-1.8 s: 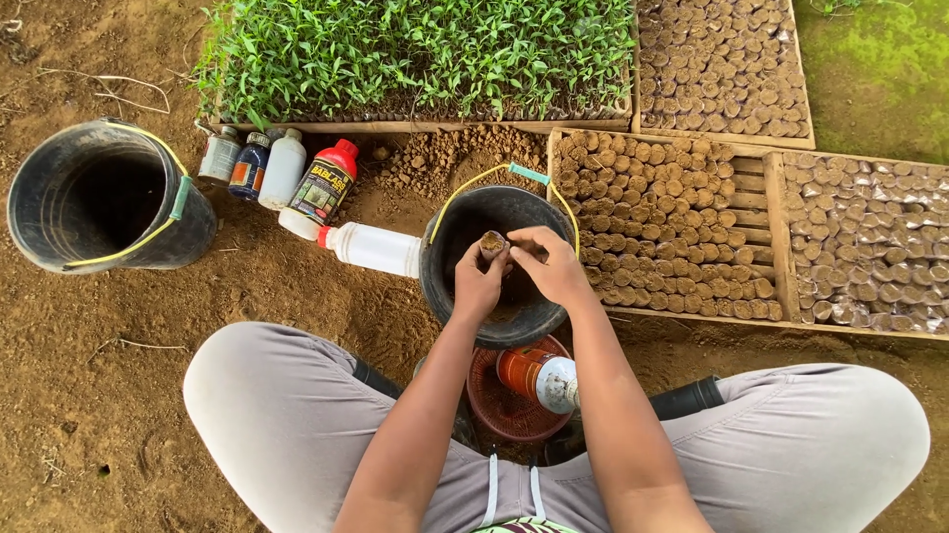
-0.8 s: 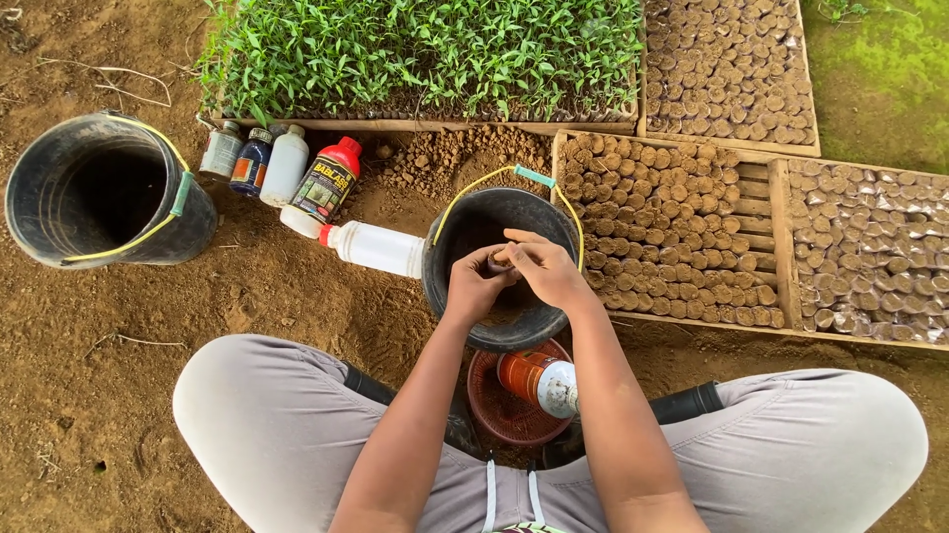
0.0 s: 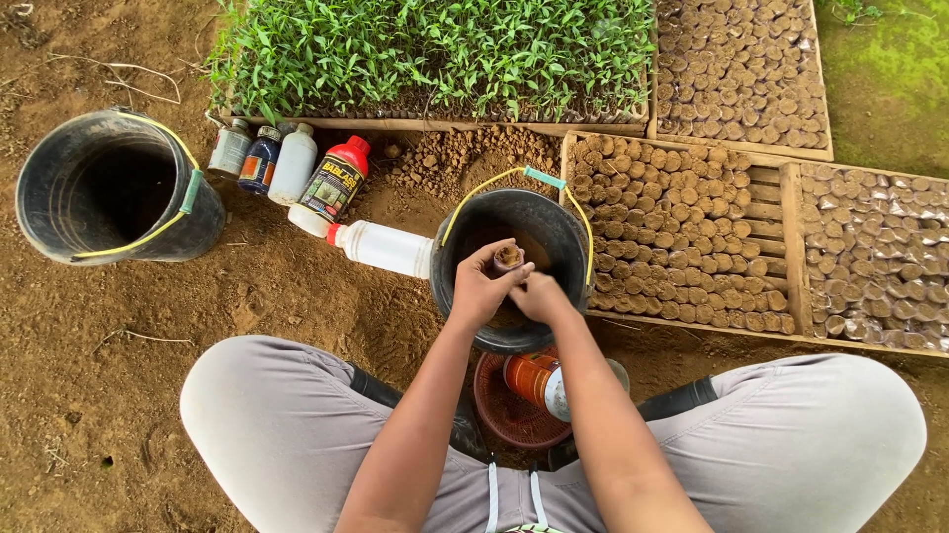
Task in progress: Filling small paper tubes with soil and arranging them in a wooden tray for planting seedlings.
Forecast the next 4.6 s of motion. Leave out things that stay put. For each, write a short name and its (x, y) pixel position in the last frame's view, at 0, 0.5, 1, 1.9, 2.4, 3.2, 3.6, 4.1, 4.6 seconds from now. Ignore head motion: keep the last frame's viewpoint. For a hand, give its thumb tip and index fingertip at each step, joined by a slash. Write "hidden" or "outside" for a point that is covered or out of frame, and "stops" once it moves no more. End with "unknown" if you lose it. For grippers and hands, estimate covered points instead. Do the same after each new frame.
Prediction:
small soil-filled tube: (509, 259) (513, 267) (509, 264) (525, 273) (522, 270) (513, 266) (526, 280) (523, 282) (519, 285)
left hand: (528, 271)/(511, 242) (533, 285)/(515, 249) (530, 277)/(514, 245) (537, 287)/(537, 261) (532, 285)/(535, 261) (532, 279)/(522, 253) (542, 291)/(539, 268) (532, 293)/(524, 302) (540, 291)/(536, 283)
right hand: (514, 288)/(519, 290) (490, 321)/(495, 314) (563, 237)/(546, 257) (596, 201)/(565, 240) (587, 202)/(561, 247) (534, 241)/(527, 258) (522, 224)/(519, 243) (513, 239)/(520, 261) (513, 233)/(524, 250)

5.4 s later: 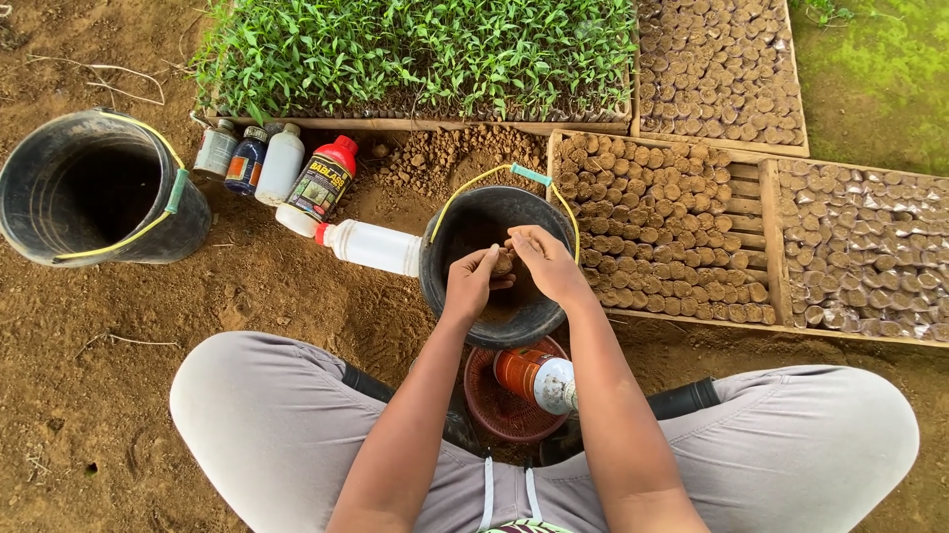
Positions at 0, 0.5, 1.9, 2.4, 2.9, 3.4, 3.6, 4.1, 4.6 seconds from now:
small soil-filled tube: (501, 264) (519, 270) (767, 280) (746, 286) hidden hidden hidden hidden hidden
left hand: (495, 248)/(506, 252) (505, 237)/(508, 232) (599, 315)/(563, 280) (593, 313)/(553, 278) (592, 311)/(554, 277) (598, 322)/(563, 280) (590, 320)/(555, 302) (534, 317)/(519, 318) (537, 336)/(523, 329)
right hand: (511, 236)/(507, 232) (527, 285)/(516, 254) (765, 285)/(767, 283) (743, 289)/(746, 291) (753, 272)/(745, 287) (664, 236)/(667, 236) (606, 228)/(613, 229) (502, 267)/(497, 258) (494, 260)/(487, 251)

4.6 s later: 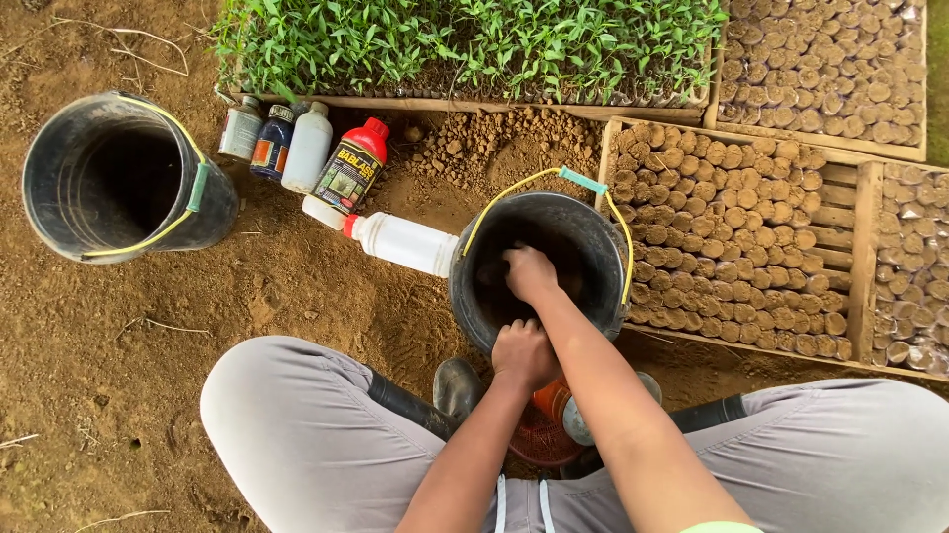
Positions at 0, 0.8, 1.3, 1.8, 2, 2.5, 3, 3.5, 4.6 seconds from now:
small thin planting tube: hidden (519, 278) (479, 242) (480, 246) (483, 246) (542, 279) (559, 254) (553, 268) (565, 260)
flat translucent empty sleeve: hidden (530, 281) (514, 270) hidden hidden hidden hidden hidden hidden
left hand: (556, 353)/(542, 342) (523, 283)/(521, 285) (470, 248)/(476, 251) (469, 248)/(474, 252) (475, 246)/(483, 256) (543, 274)/(541, 294) (570, 311)/(555, 286) (546, 281)/(545, 285) (567, 309)/(551, 277)
right hand: (513, 267)/(506, 256) (539, 289)/(541, 296) (520, 279)/(525, 280) (504, 277)/(511, 273) (504, 277)/(518, 265) (554, 266)/(555, 251) (567, 253)/(576, 245) (553, 259)/(560, 239) (564, 246)/(568, 238)

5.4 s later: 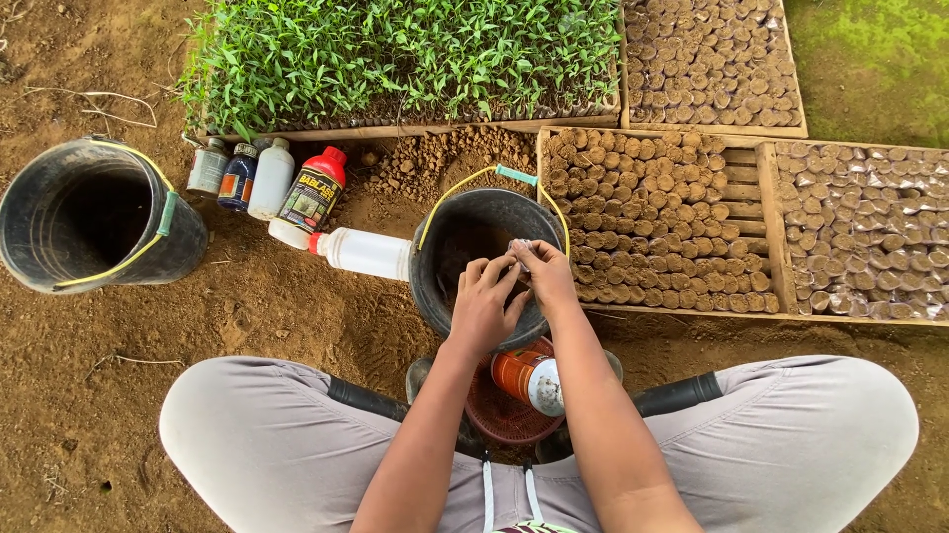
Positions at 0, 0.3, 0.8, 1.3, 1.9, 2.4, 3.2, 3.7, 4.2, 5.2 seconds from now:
small thin planting tube: (520, 252) (518, 254) (508, 255) (496, 254) (478, 274) (479, 273) (493, 283) (494, 285) (495, 285) (480, 279)
left hand: (527, 296)/(519, 266) (525, 297)/(518, 270) (518, 293)/(509, 269) (511, 286)/(501, 266) (488, 303)/(482, 287) (486, 306)/(482, 285) (493, 309)/(498, 292) (494, 311)/(499, 290) (496, 310)/(498, 293) (481, 315)/(489, 291)
right hand: (514, 242)/(514, 249) (522, 236)/(518, 250) (513, 248)/(514, 254) (510, 247)/(508, 254) (508, 278)/(497, 260) (507, 323)/(493, 310) (504, 279)/(497, 271) (501, 284)/(493, 276) (515, 288)/(492, 280) (507, 323)/(506, 318)

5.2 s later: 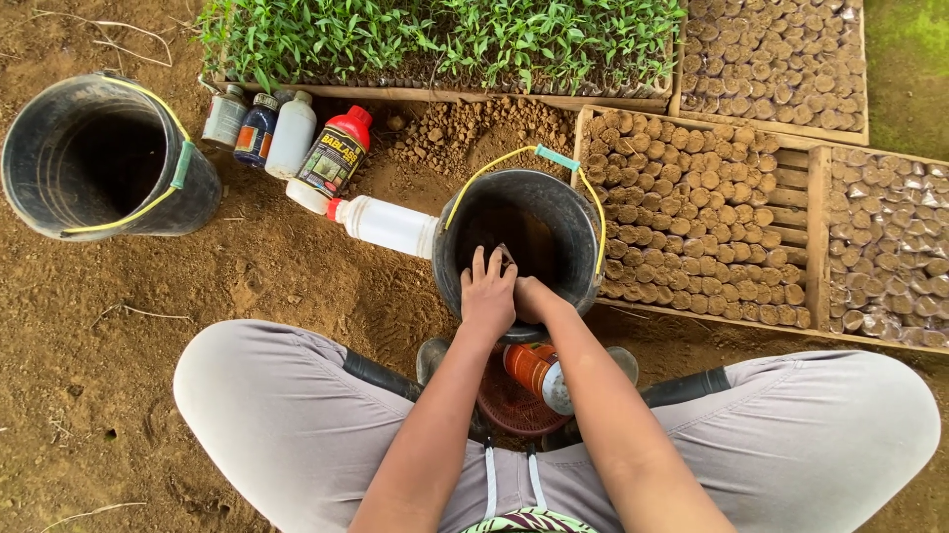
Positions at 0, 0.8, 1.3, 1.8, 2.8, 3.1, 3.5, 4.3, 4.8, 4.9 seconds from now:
small thin planting tube: (504, 258) (517, 258) (519, 258) (518, 256) (540, 250) (530, 250) stops
left hand: (502, 295)/(512, 270) (514, 291)/(517, 270) (515, 290)/(520, 268) (520, 290)/(522, 262) (539, 280)/(518, 233) (538, 269)/(527, 231) (532, 257)/(528, 230) (543, 262)/(533, 232) stops
right hand: (524, 303)/(522, 298) (539, 256)/(522, 242) (538, 257)/(519, 256) (537, 248)/(515, 247) (542, 249)/(540, 232) (532, 249)/(536, 239) (537, 258)/(530, 238) (533, 242)/(529, 257) (534, 239)/(530, 258) (539, 231)/(538, 260)

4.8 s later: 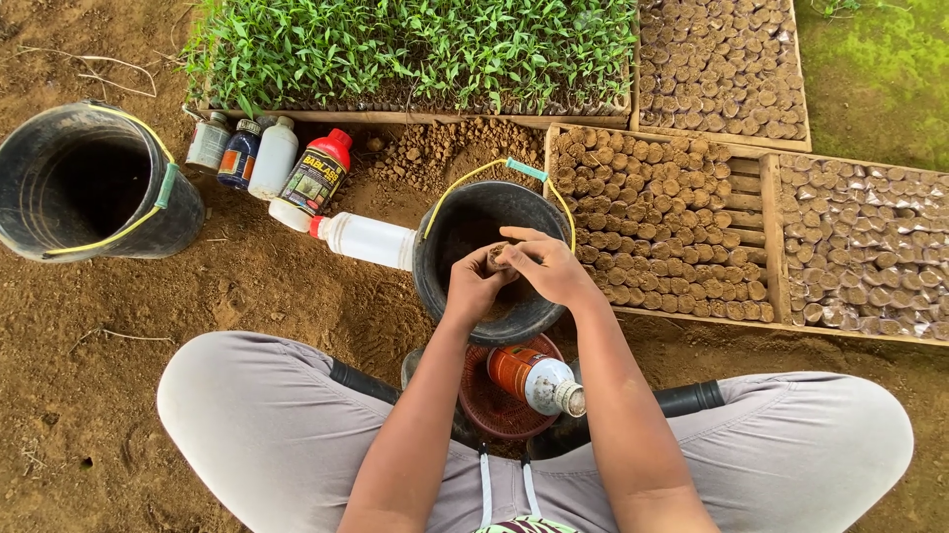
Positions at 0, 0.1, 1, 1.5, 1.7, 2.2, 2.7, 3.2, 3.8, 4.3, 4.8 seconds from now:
right hand: (504, 248)/(502, 267) (508, 240)/(509, 268) (506, 238)/(508, 267) (505, 240)/(502, 269) (510, 235)/(507, 263) (512, 252)/(510, 226) (506, 257)/(512, 231) (520, 228)/(513, 227) (489, 292)/(498, 281) (533, 234)/(528, 251) (592, 191)/(559, 226)

